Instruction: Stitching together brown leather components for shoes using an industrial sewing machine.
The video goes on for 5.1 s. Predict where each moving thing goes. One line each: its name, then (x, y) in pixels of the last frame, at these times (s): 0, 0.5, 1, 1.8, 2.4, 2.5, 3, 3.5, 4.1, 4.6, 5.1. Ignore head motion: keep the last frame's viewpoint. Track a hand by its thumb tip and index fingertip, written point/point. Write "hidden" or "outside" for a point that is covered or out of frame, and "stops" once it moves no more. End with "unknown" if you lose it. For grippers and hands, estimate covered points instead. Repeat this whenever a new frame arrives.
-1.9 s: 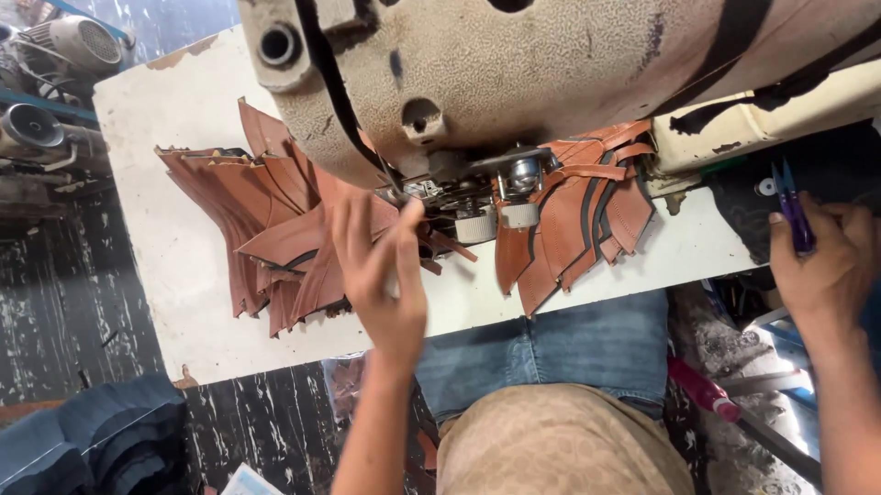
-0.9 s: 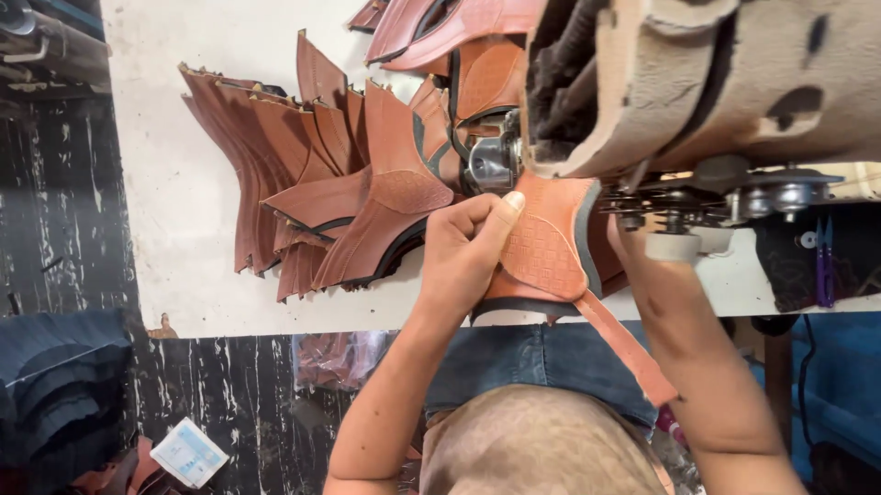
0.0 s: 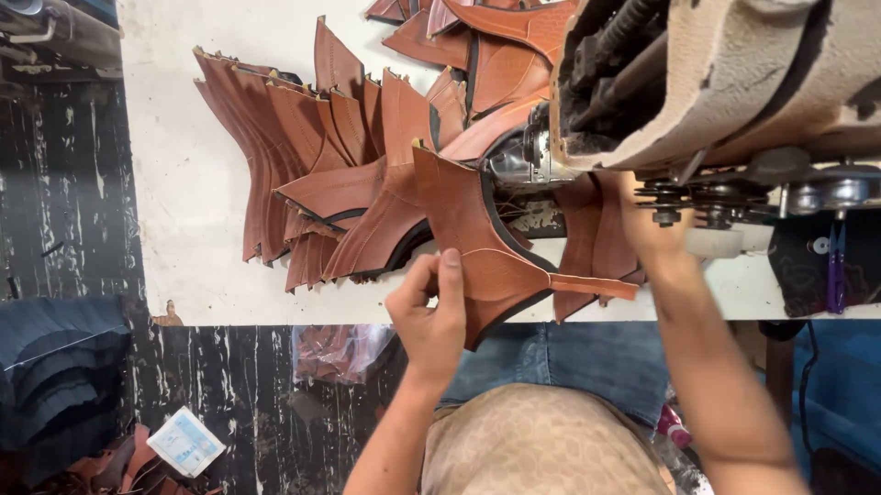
brown leather shoe piece: (537, 30) (537, 30) (537, 30) (537, 30) (537, 30) (537, 30) (537, 30) (488, 134) (426, 98) (443, 128) hidden
brown leather shoe piece: (496, 272) (526, 252) (520, 212) (544, 210) (579, 218) (584, 217) (501, 281) (525, 253) (525, 253) (545, 238) (536, 221)
left hand: (449, 250)/(453, 275) (501, 238)/(486, 256) (482, 182)/(475, 212) (515, 176)/(498, 206) (533, 184)/(519, 217) (535, 182)/(520, 217) (456, 259)/(455, 293) (491, 238)/(468, 251) (402, 163)/(412, 152) (509, 158)/(513, 140) (473, 129)/(469, 119)
right hand: (615, 163)/(609, 156) (557, 172)/(557, 153) (594, 136)/(580, 137) (576, 214)/(574, 208) (593, 165)/(602, 152) (595, 165)/(606, 150) (577, 197)/(566, 191) (512, 203)/(503, 192) (509, 209)/(492, 172) (526, 206)/(512, 190) (527, 212)/(517, 190)

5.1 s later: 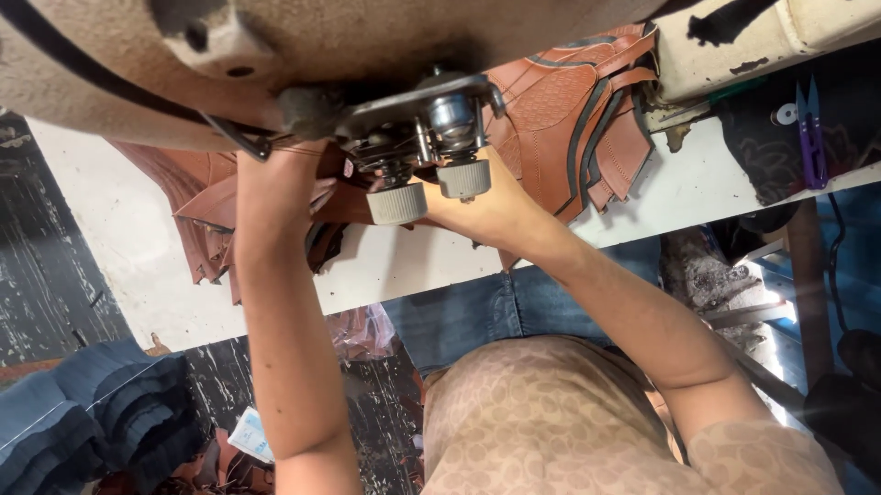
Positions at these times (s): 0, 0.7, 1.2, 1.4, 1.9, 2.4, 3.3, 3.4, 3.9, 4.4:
brown leather shoe piece: hidden hidden hidden hidden (275, 190) (224, 119) (302, 48) stops
brown leather shoe piece: (351, 203) hidden hidden hidden (367, 216) (315, 266) (398, 242) (397, 242) (362, 245) (373, 235)
left hand: (321, 110)/(321, 98) (288, 100)/(277, 79) (296, 102)/(285, 82) (306, 113)/(311, 123) (348, 187)/(345, 177) (275, 231)/(293, 215) (378, 196)/(349, 163) (377, 199)/(352, 160) (350, 202)/(318, 165) (370, 161)/(348, 113)
right hand: (391, 184)/(379, 162) (382, 109)/(369, 68) (392, 110)/(377, 82) (403, 121)/(389, 86) (417, 205)/(416, 167) (412, 197)/(406, 163) (459, 146)/(462, 140) (447, 147)/(448, 147) (444, 137)/(447, 145) (491, 144)/(489, 133)

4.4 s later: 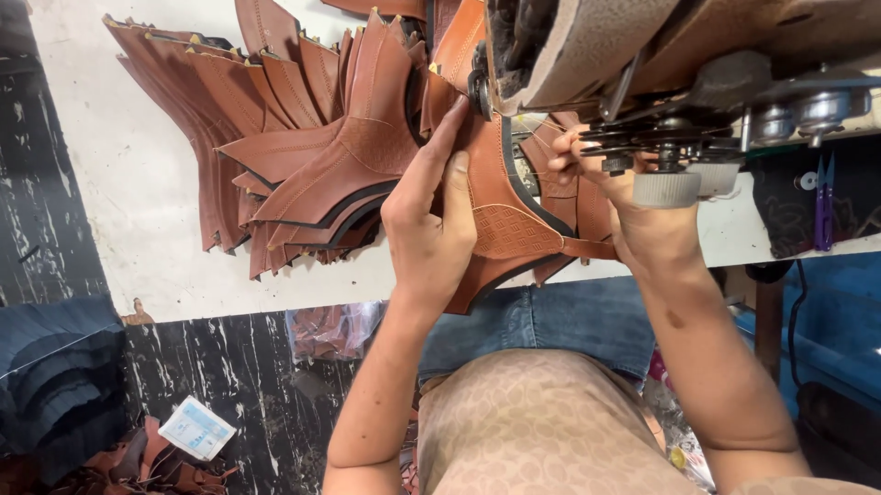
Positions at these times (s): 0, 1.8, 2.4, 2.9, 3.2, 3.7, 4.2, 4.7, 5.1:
brown leather shoe piece: (507, 231) (477, 169) (469, 163) (503, 212) (492, 206) (487, 203) (488, 195) (471, 165) (459, 150)
left hand: (460, 155)/(456, 103) (514, 153)/(499, 154) (505, 212)/(511, 177) (473, 157)/(453, 112) (459, 150)/(445, 115) (461, 229)/(462, 198) (468, 206)/(455, 181) (448, 159)/(439, 131) (449, 101)/(450, 61)
right hand: (584, 162)/(585, 151) (835, 220)/(830, 198) (532, 176)/(506, 141) (558, 166)/(555, 129) (545, 191)/(547, 169) (532, 218)/(532, 185) (540, 179)/(528, 153) (528, 181)/(512, 145) (513, 169)/(501, 144)

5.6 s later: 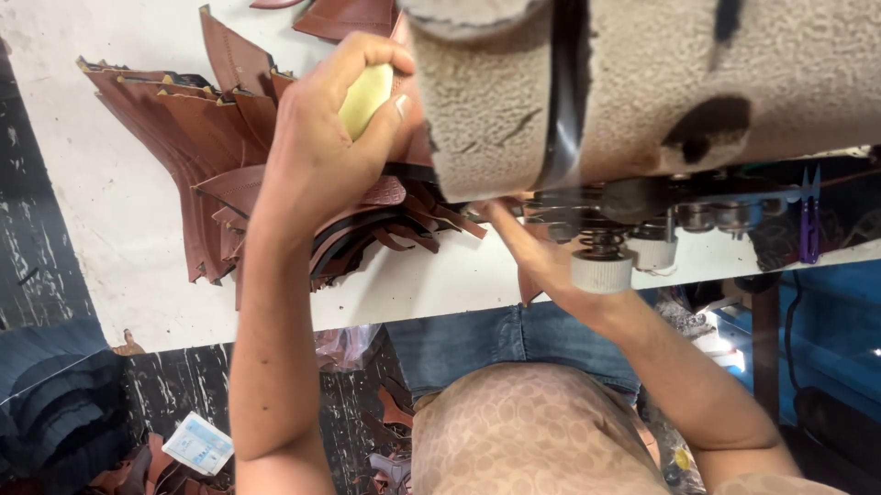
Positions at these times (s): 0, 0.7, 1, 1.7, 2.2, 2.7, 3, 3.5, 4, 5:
brown leather shoe piece: (410, 124) (403, 184) (416, 177) (401, 105) (398, 151) (406, 69) stops
brown leather shoe piece: hidden hidden hidden (532, 254) (532, 254) (488, 262) (486, 264) (454, 222) (416, 173) (390, 153)
left hand: (398, 101)/(400, 68) (402, 205)/(382, 211) (424, 201)/(399, 203) (442, 238)/(395, 190) (414, 173)/(379, 115) (448, 236)/(432, 189) (437, 210)/(424, 162) (423, 248)/(424, 229) (394, 158)/(385, 137) (396, 189)/(390, 180)
right hand: (498, 237)/(480, 199) (482, 199)/(480, 185) (503, 222)/(475, 181) (544, 199)/(499, 178) (540, 221)/(531, 187) (521, 218)/(504, 190) (513, 212)/(488, 173) (523, 199)/(500, 151) (478, 195)/(468, 202) (553, 194)/(524, 167)

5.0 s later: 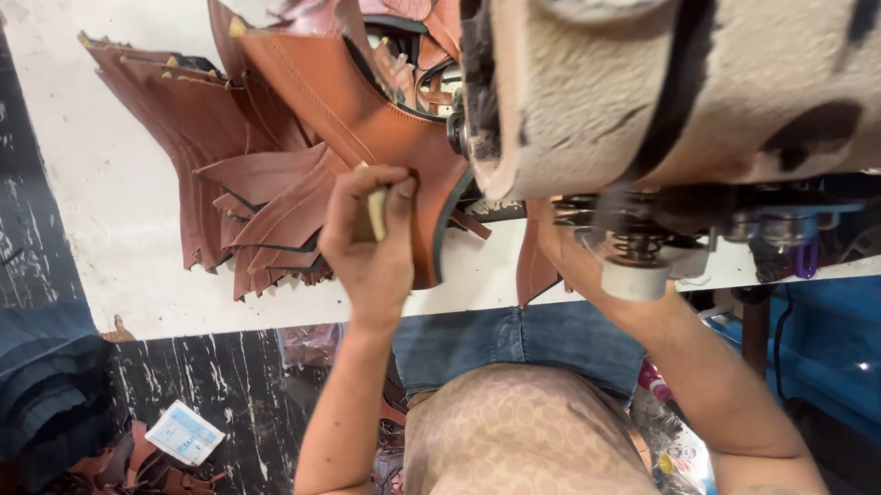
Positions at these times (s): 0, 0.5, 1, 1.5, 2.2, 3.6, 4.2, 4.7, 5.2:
brown leather shoe piece: (410, 151) (443, 182) (411, 102) (418, 173) (415, 56) (415, 56) (415, 56) (415, 56) hidden
brown leather shoe piece: hidden hidden (540, 265) (540, 265) (494, 264) (427, 146) (433, 175) (431, 165) (407, 81)
left hand: (413, 188)/(407, 178) (453, 209)/(441, 202) (465, 247)/(408, 195) (431, 188)/(399, 132) (457, 227)/(432, 171) (424, 113)/(421, 89) (447, 217)/(437, 200) (454, 212)/(422, 172) (436, 215)/(402, 165)
right hand: (568, 202)/(542, 172) (515, 209)/(500, 180) (533, 204)/(505, 164) (617, 210)/(599, 188) (546, 189)/(525, 144) (515, 251)/(501, 201) (553, 202)/(560, 175) (523, 208)/(496, 163) (603, 194)/(551, 190)

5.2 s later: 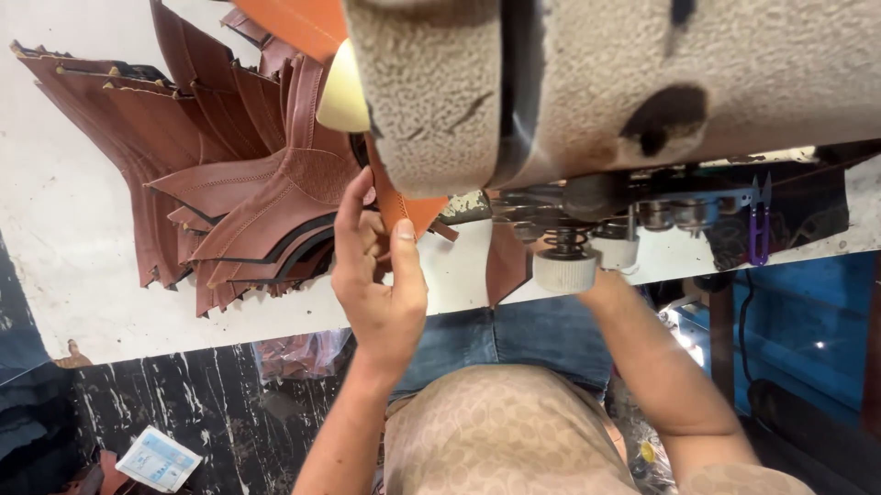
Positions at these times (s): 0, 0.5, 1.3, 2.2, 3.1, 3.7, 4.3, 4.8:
brown leather shoe piece: (361, 89) (373, 106) (373, 57) (373, 57) (373, 57) (373, 57) hidden hidden
brown leather shoe piece: (509, 254) (537, 264) (450, 270) (429, 212) (377, 110) (402, 188) (385, 116) (378, 64)
left hand: (401, 223)/(363, 174) (388, 173)/(361, 117) (401, 188)/(388, 144) (400, 233)/(390, 205) (367, 129)/(364, 104) (404, 219)/(395, 213) (441, 269)/(385, 219) (388, 209)/(354, 152)
right hand: (567, 192)/(516, 191) (560, 195)/(561, 180) (513, 194)/(485, 162) (492, 207)/(472, 189) (520, 209)/(504, 177) (465, 212)/(453, 184) (504, 211)/(485, 171) (491, 229)/(497, 209)

